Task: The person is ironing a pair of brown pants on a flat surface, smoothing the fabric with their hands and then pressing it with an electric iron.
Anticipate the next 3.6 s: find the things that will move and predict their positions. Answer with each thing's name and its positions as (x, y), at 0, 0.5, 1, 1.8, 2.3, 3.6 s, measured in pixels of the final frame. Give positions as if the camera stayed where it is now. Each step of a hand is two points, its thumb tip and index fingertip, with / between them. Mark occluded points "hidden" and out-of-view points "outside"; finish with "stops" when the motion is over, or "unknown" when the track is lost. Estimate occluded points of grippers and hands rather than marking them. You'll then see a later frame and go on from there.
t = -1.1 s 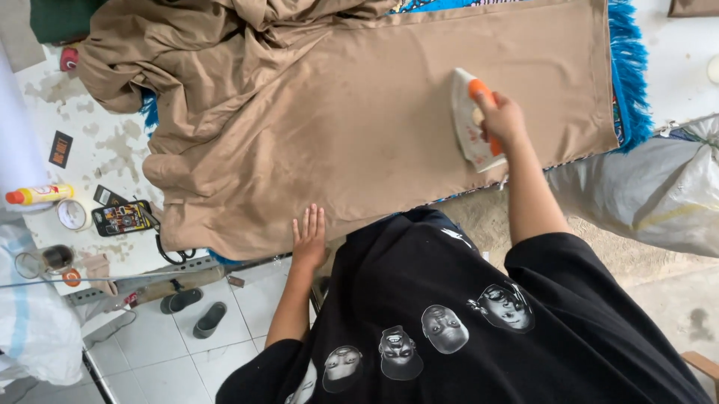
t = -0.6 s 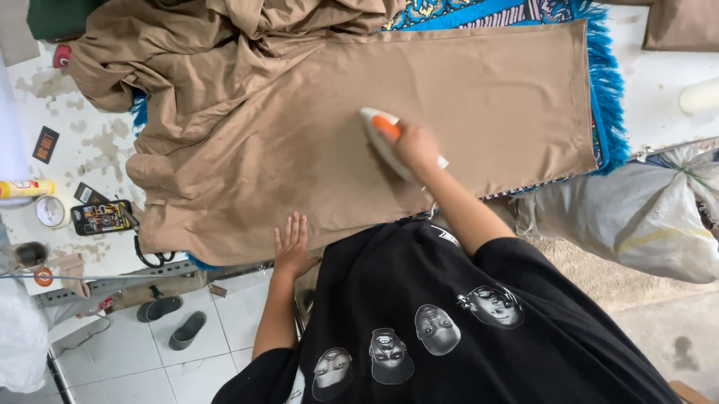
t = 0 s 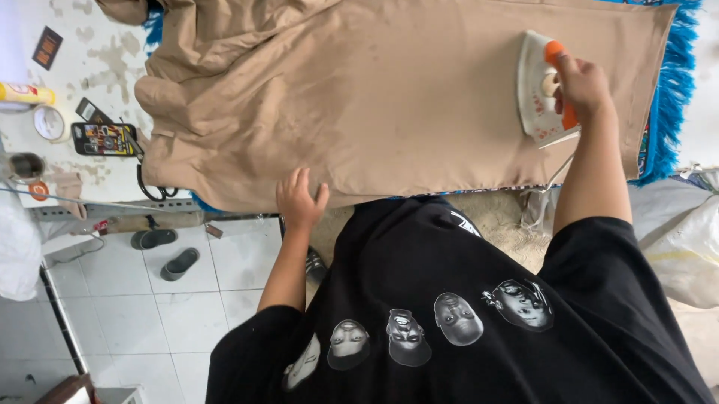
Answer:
white and orange electric iron: (548, 90) (433, 165) (416, 131) (408, 134) (495, 139) outside
left hand: (322, 184)/(307, 166) (310, 161)/(271, 139) (320, 187)/(270, 138) (320, 189)/(271, 137) (318, 188)/(270, 135) (351, 197)/(343, 201)
right hand: (558, 59)/(555, 85) (424, 165)/(451, 167) (408, 122)/(427, 135) (396, 129)/(410, 135) (497, 120)/(514, 129) outside

